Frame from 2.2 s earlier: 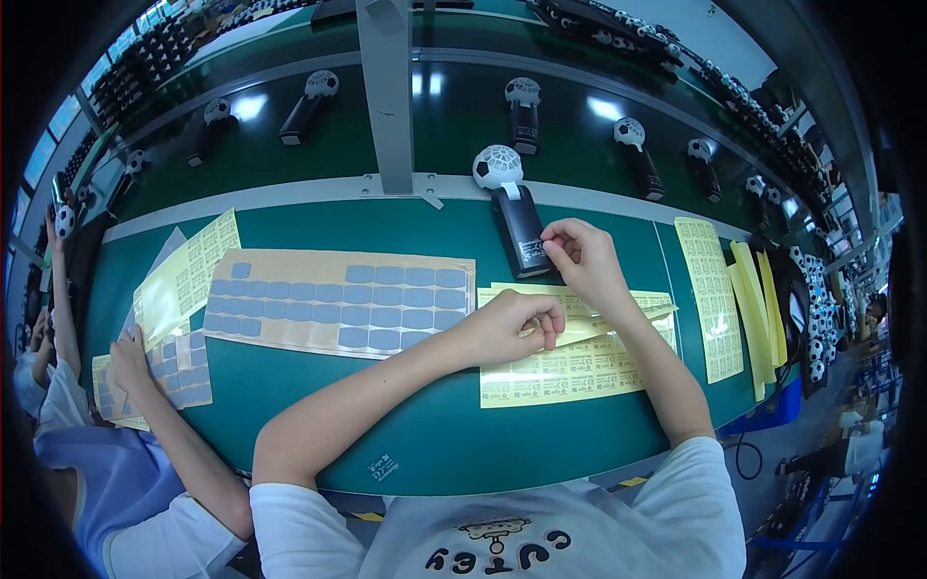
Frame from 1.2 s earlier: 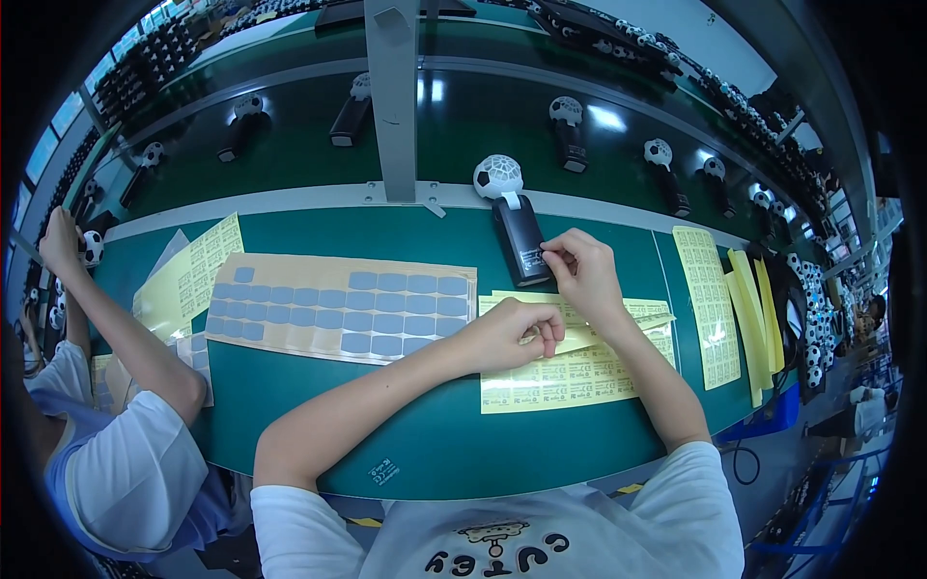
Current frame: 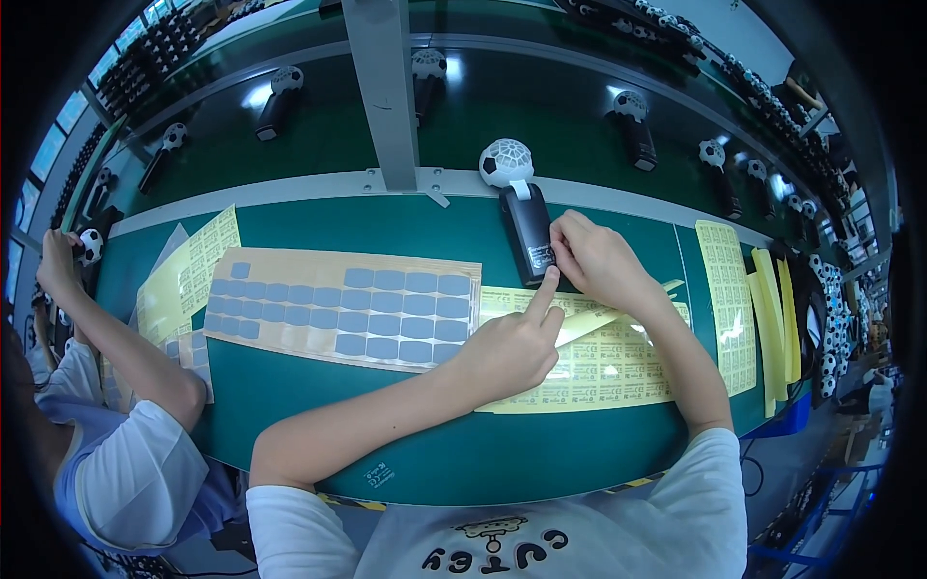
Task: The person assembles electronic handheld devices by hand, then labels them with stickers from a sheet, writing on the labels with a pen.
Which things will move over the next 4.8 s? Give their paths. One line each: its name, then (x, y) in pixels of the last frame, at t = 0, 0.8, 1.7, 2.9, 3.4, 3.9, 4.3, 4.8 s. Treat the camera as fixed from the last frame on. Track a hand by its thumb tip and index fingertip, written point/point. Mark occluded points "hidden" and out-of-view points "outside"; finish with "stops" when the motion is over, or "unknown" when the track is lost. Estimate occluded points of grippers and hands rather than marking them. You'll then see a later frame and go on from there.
soccer-ball handheld fan with black handle: (521, 211) (521, 211) (506, 214) (417, 297) (424, 281) stops
soccer-ball handheld fan with black handle: (427, 84) (427, 84) (427, 84) (427, 84) (573, 108) (524, 191) (521, 232) (532, 220)
narrow yellow label strip: (597, 317) (594, 321) (593, 317) (574, 309) (580, 308) (571, 339) (567, 325) (574, 318)
left hand: (544, 342)/(543, 322) (541, 341)/(540, 327) (542, 339)/(541, 323) (504, 336)/(505, 314) (503, 334)/(520, 311) (496, 337)/(522, 313) (493, 331)/(528, 286) (492, 337)/(531, 290)
right hand: (563, 246)/(562, 244) (566, 245)/(565, 243) (558, 272)/(561, 268) (548, 224)/(557, 220) (568, 121)/(581, 103) (558, 232)/(587, 161) (567, 250)/(569, 207) (555, 276)/(564, 275)

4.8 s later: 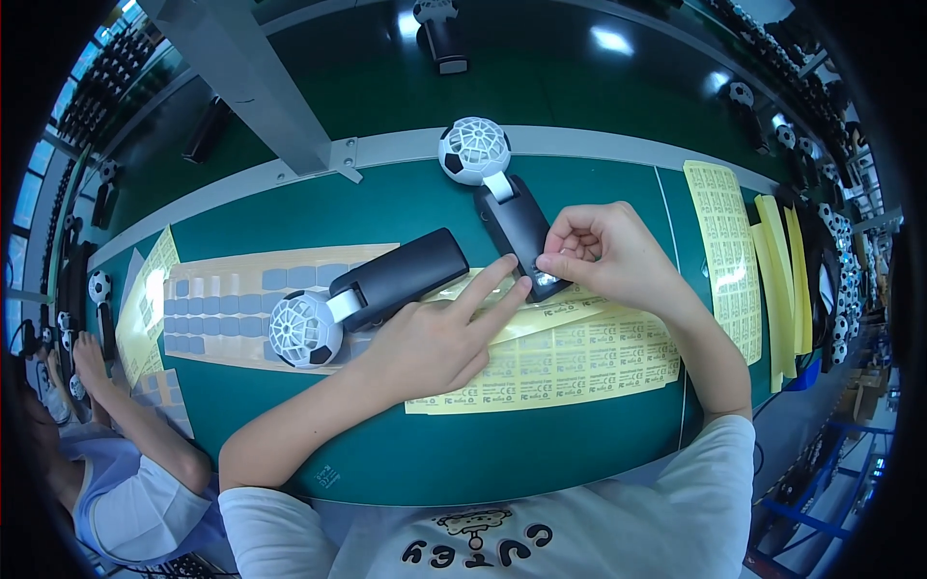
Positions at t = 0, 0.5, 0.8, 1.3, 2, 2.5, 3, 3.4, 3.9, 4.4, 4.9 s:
soccer-ball handheld fan with black handle: (505, 208) (509, 204) (511, 203) (522, 203) (528, 198) (721, 86) stops
soccer-ball handheld fan with black handle: (442, 35) (442, 35) (442, 35) (442, 35) (442, 35) (597, 30) (620, 127) (580, 197) (568, 185) stops
narrow yellow label strip: (568, 316) (570, 312) (573, 308) (584, 303) (594, 303) (606, 306) (602, 312) (606, 341) (595, 323) (590, 315) (600, 311)
left hand: (471, 343)/(513, 284) (481, 341)/(525, 280) (487, 340)/(534, 276) (498, 335)/(536, 278) (499, 331)/(539, 281) (512, 318)/(526, 292) (517, 323)/(535, 296) (521, 332)/(545, 314) (511, 335)/(535, 313) (513, 337)/(532, 314) (519, 329)/(533, 297)
right hand: (543, 267)/(554, 265) (553, 264)/(563, 264) (555, 264)/(561, 250) (566, 230)/(566, 219) (575, 276)/(562, 196) (565, 38)/(587, 31) (624, 175)/(617, 161) (596, 274)/(588, 251) (607, 316)/(600, 294) (599, 312)/(592, 300) (626, 255)/(630, 252)

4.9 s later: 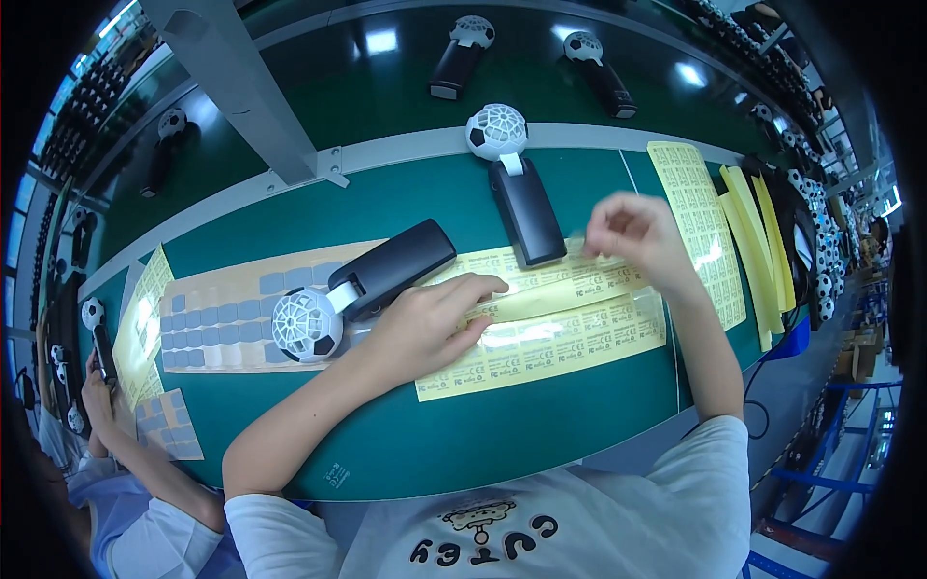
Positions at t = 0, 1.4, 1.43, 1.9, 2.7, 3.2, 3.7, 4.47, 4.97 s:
soccer-ball handheld fan with black handle: (519, 184) (514, 181) (514, 180) (472, 74) (681, 74) stops
soccer-ball handheld fan with black handle: (461, 58) (461, 58) (461, 58) (461, 58) (516, 159) (495, 187) stops
narrow yellow label strip: (558, 297) (557, 295) (558, 295) (571, 288) (571, 287) (562, 273) (570, 279) (562, 301) (560, 301)
left hand: (484, 322)/(493, 290) (481, 320)/(497, 293) (481, 320)/(497, 293) (488, 315)/(503, 287) (488, 308)/(501, 260) (487, 308)/(487, 250) (484, 310)/(488, 257) (483, 326)/(491, 307) (483, 329)/(488, 307)
right hand: (575, 241)/(578, 238) (541, 234)/(555, 171) (540, 233)/(552, 167) (490, 103)/(480, 70) (544, 222)/(537, 203) (509, 293)/(504, 281) (541, 285)/(534, 283) (545, 224)/(549, 222) (539, 227)/(545, 227)

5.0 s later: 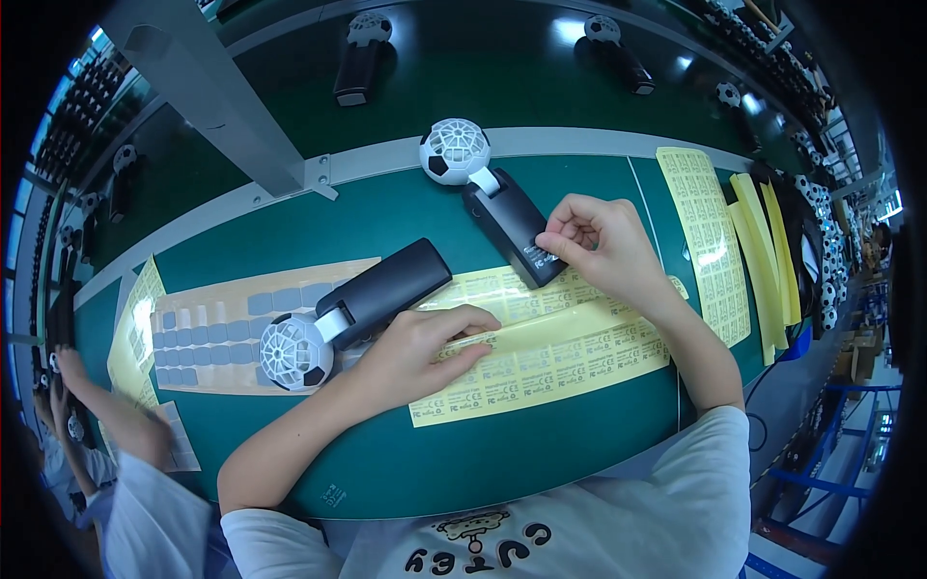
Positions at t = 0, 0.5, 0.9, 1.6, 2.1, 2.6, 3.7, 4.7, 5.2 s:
soccer-ball handheld fan with black handle: (495, 203) (495, 203) (499, 207) (732, 102) stops
soccer-ball handheld fan with black handle: (361, 58) (361, 58) (361, 58) (459, 43) (505, 147) (516, 166) stops
narrow yellow label strip: (562, 323) (561, 324) (563, 324) (542, 279) (563, 309) (569, 318) (567, 322) (559, 320) (559, 320)
left hand: (481, 352)/(487, 328) (483, 351)/(489, 330) (483, 346)/(491, 326) (483, 332)/(493, 308) (479, 334)/(488, 280) (475, 340)/(493, 292) (468, 338)/(488, 292) (470, 348)/(486, 310) (467, 348)/(488, 312)
right hand: (542, 242)/(548, 243) (545, 246)/(550, 237) (536, 225)/(535, 173) (466, 81)/(467, 62) (516, 222)/(514, 207) (524, 330)/(508, 312) (518, 326)/(510, 320) unknown

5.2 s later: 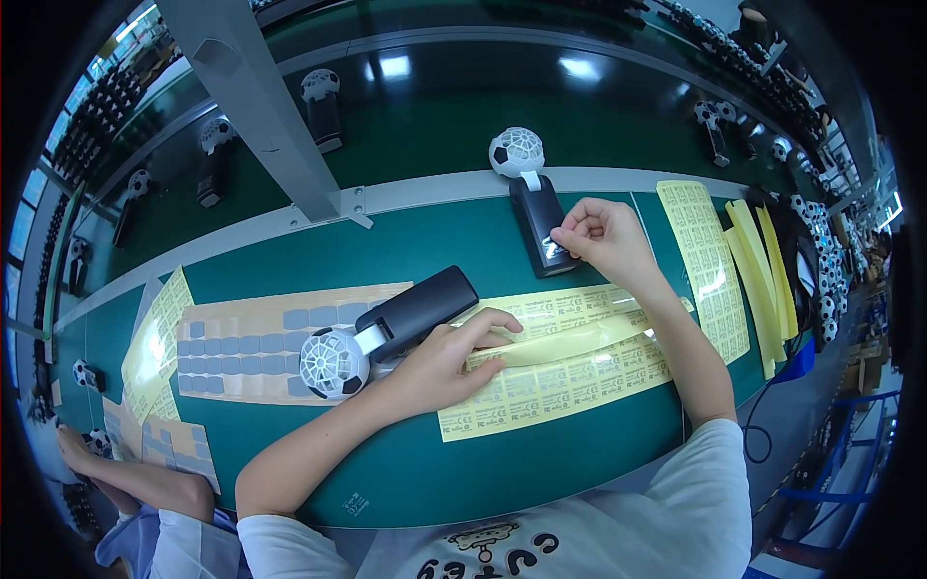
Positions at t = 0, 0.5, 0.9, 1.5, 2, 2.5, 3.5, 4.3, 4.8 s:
soccer-ball handheld fan with black handle: (535, 201) (535, 201) (531, 202) (771, 217) stops
soccer-ball handheld fan with black handle: (322, 109) (322, 109) (322, 109) (322, 109) (322, 109) (322, 109) (508, 80) (509, 234) (509, 231)
narrow yellow label strip: (574, 337) (574, 340) (576, 336) (572, 327) (591, 339) (592, 334) (573, 336) (580, 361) (582, 360)
left hand: (491, 364)/(510, 331) (496, 366)/(511, 332) (496, 363)/(509, 328) (505, 351)/(511, 307) (493, 345)/(509, 292) (488, 333)/(505, 286) (507, 347)/(518, 346) (497, 354)/(508, 361) (491, 364)/(504, 369)
right hand: (555, 236)/(562, 237) (556, 236)/(563, 234) (550, 238)/(559, 200) (515, 210)/(522, 199) (524, 333)/(517, 329) (524, 330)/(514, 325) (524, 102)/(531, 58) (535, 252)/(547, 199) (545, 269)/(550, 266)

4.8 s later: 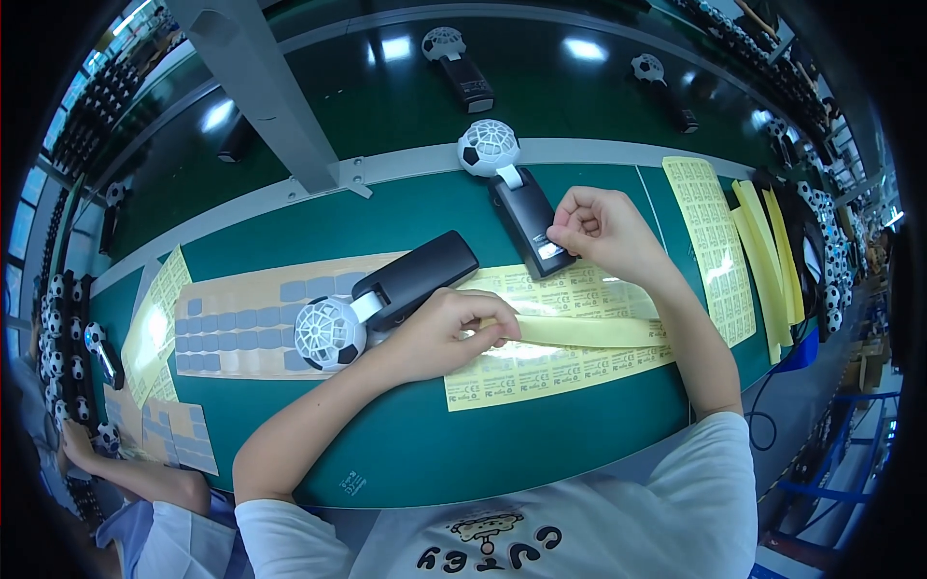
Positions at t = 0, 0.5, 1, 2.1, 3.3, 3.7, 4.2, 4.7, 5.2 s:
soccer-ball handheld fan with black handle: (385, 295) (385, 295) (385, 295) (385, 295) (385, 295) (385, 295) (385, 295) (380, 299) (526, 216)
soccer-ball handheld fan with black handle: (517, 198) (517, 198) (519, 197) (586, 139) stops
narrow yellow label strip: (591, 331) (587, 332) (588, 328) (577, 296) (460, 379) (453, 384) (460, 375) (451, 372) (458, 369)
left hand: (498, 335)/(511, 341) (496, 337)/(510, 342) (497, 334)/(512, 340) (498, 316)/(511, 320) (483, 363)/(477, 358) (481, 361)/(481, 354) (478, 356)/(476, 345) (473, 363)/(474, 358) (470, 364)/(467, 359)
right hand: (553, 238)/(558, 235) (552, 243)/(558, 240) (562, 240)/(561, 198) (649, 282)/(641, 273) (519, 336)/(512, 332) (512, 342)/(512, 343) (516, 315)/(512, 295) (435, 299)/(362, 250) (531, 231)/(530, 162)

